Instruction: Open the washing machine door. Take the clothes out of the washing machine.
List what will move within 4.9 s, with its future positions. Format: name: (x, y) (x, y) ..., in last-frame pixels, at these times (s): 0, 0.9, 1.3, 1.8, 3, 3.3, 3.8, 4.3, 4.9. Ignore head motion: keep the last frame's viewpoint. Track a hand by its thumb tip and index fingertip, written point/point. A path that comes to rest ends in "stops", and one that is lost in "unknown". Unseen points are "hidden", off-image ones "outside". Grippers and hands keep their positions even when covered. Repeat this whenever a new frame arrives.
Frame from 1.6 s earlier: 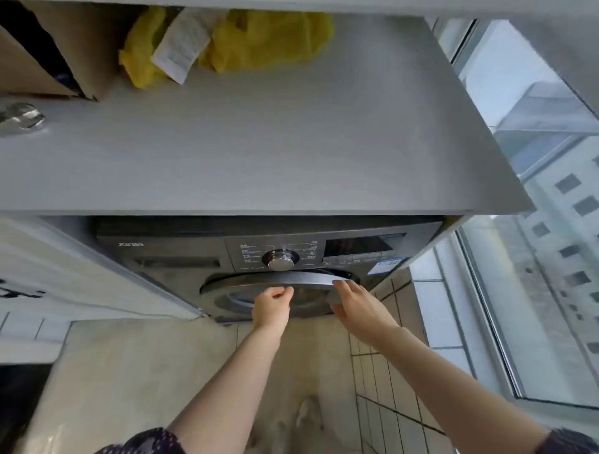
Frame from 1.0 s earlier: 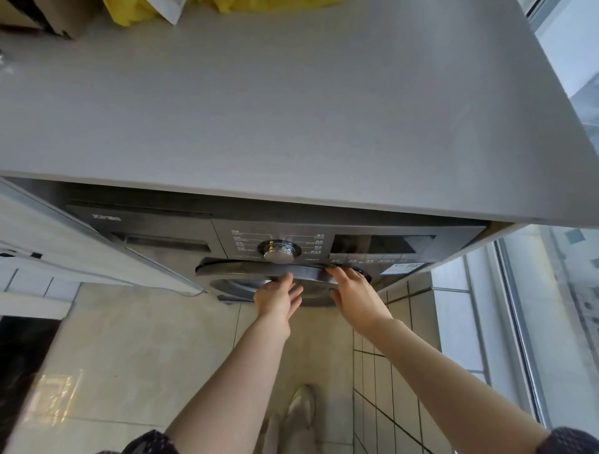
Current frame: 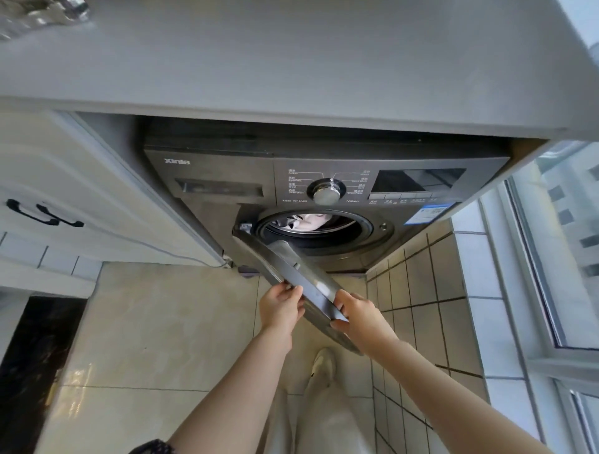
round washing machine door: (298, 286) (238, 323) (210, 319) (204, 296) (205, 279) stops
pale pink clothes with navy trim: (307, 223) (307, 223) (307, 223) (307, 223) (307, 223) (307, 223) (307, 223) (307, 211) (308, 233)
left hand: (300, 289)/(298, 283) (213, 333)/(207, 308) (166, 328)/(168, 307) (140, 325)/(138, 295) (291, 265)/(291, 247) (293, 246)/(291, 230) (296, 224)/(284, 206) (291, 229)/(293, 223) (298, 247)/(295, 226)
right hand: (330, 321)/(335, 303) (207, 377)/(241, 320) (156, 369)/(201, 324) (152, 362)/(175, 319) (335, 256)/(333, 238) (323, 240)/(321, 222) (307, 227)/(302, 202) (295, 229)/(301, 201) (312, 236)/(302, 227)

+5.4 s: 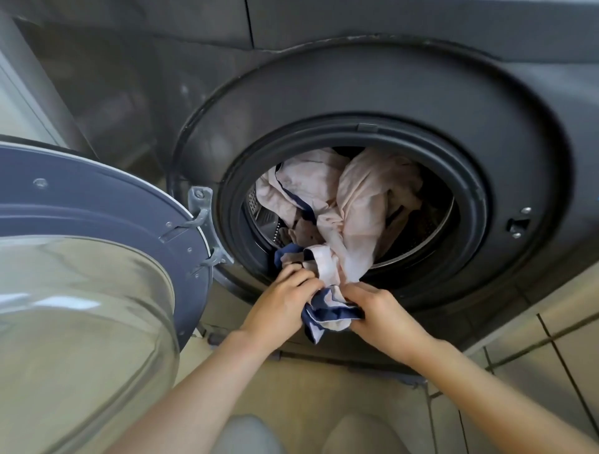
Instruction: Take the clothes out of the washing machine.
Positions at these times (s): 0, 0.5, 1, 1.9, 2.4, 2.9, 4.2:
pale pink clothes with navy trim: (342, 220) (330, 231) (336, 250) (323, 269) (302, 278) (297, 281) (299, 303)
left hand: (305, 300)/(320, 284) (298, 321)/(297, 315) (285, 370)/(276, 288) (299, 337)/(301, 291) (261, 346)/(267, 321) (265, 321)/(263, 265) (271, 347)/(260, 321)
right hand: (344, 317)/(336, 303) (330, 296)/(310, 251) (352, 304)/(328, 280) (313, 326)/(291, 296) (337, 303)/(311, 251) (341, 269)/(334, 250) (332, 327)/(308, 243)

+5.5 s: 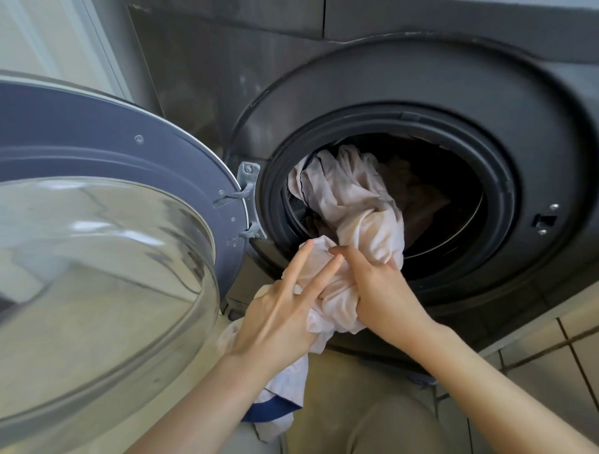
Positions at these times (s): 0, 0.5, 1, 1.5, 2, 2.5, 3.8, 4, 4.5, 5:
pale pink clothes with navy trim: (342, 267) (332, 271) (329, 273) (328, 269) (331, 273) (330, 277) (334, 272) (329, 279) (328, 289) (330, 294)
left hand: (320, 329)/(331, 252) (292, 339)/(312, 299) (289, 331)/(296, 297) (296, 337)/(315, 290) (300, 336)/(296, 289) (290, 324)/(295, 262) (315, 298)/(323, 260) (300, 313)/(301, 288) (290, 341)/(288, 313) (276, 347)/(288, 317)
right hand: (340, 290)/(331, 250) (355, 312)/(324, 263) (380, 262)/(350, 231) (363, 262)/(365, 247) (351, 290)/(320, 271) (325, 296)/(322, 273) (315, 293)/(338, 225) (343, 313)/(333, 234) (369, 234)/(334, 202) (364, 264)/(347, 249)

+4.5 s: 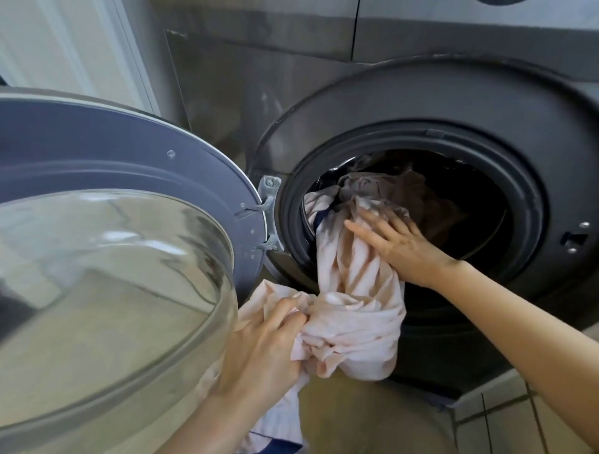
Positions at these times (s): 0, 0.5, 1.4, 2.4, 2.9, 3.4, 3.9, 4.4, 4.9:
left hand: (309, 357)/(307, 327) (294, 362)/(306, 332) (309, 345)/(348, 267) (314, 364)/(328, 328) (309, 390)/(340, 311) (281, 396)/(304, 345) (292, 398)/(302, 362) (309, 341)/(322, 281) (282, 380)/(299, 341)
right hand: (388, 248)/(352, 216) (382, 279)/(364, 263) (361, 299)/(358, 268) (378, 319)/(340, 278) (376, 258)/(363, 212) (350, 262)/(329, 241) (364, 325)/(344, 286) (339, 331)/(329, 301) (382, 291)/(341, 242)

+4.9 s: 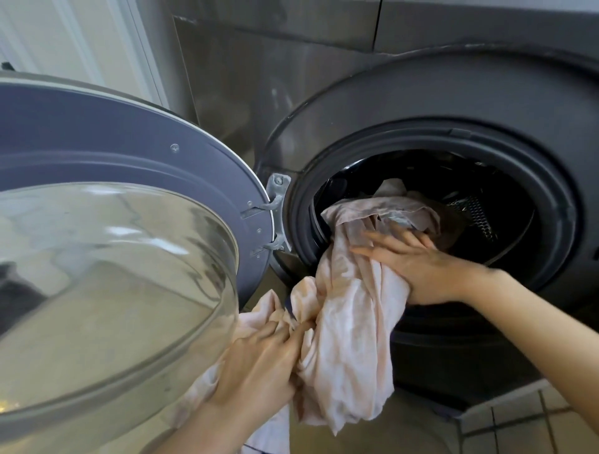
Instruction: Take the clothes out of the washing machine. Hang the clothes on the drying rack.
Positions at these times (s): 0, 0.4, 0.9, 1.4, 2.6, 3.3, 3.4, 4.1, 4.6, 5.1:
pale pink clothes with navy trim: (351, 323) (345, 320) (351, 328) (366, 360) hidden hidden hidden hidden hidden hidden
left hand: (285, 386)/(304, 347) (279, 398)/(299, 351) (287, 382)/(305, 335) outside/(312, 363) unknown
right hand: (392, 298)/(351, 246) (362, 264)/(332, 239) (363, 269)/(355, 263) (395, 273)/(376, 250) unknown

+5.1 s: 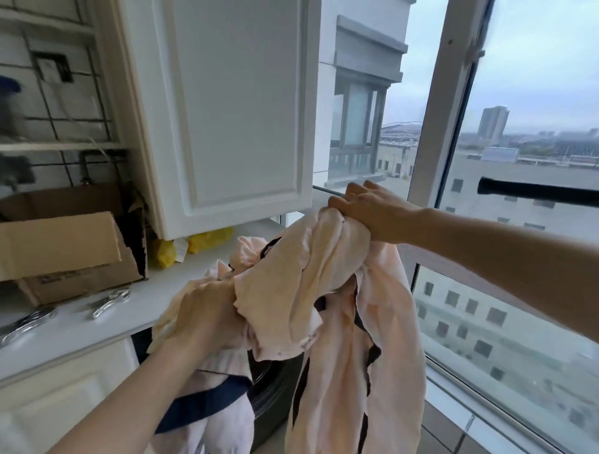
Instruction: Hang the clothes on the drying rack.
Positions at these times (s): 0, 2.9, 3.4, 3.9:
pale pink clothes with navy trim: (304, 314) outside outside outside
left hand: (253, 298)/(248, 284) outside unknown

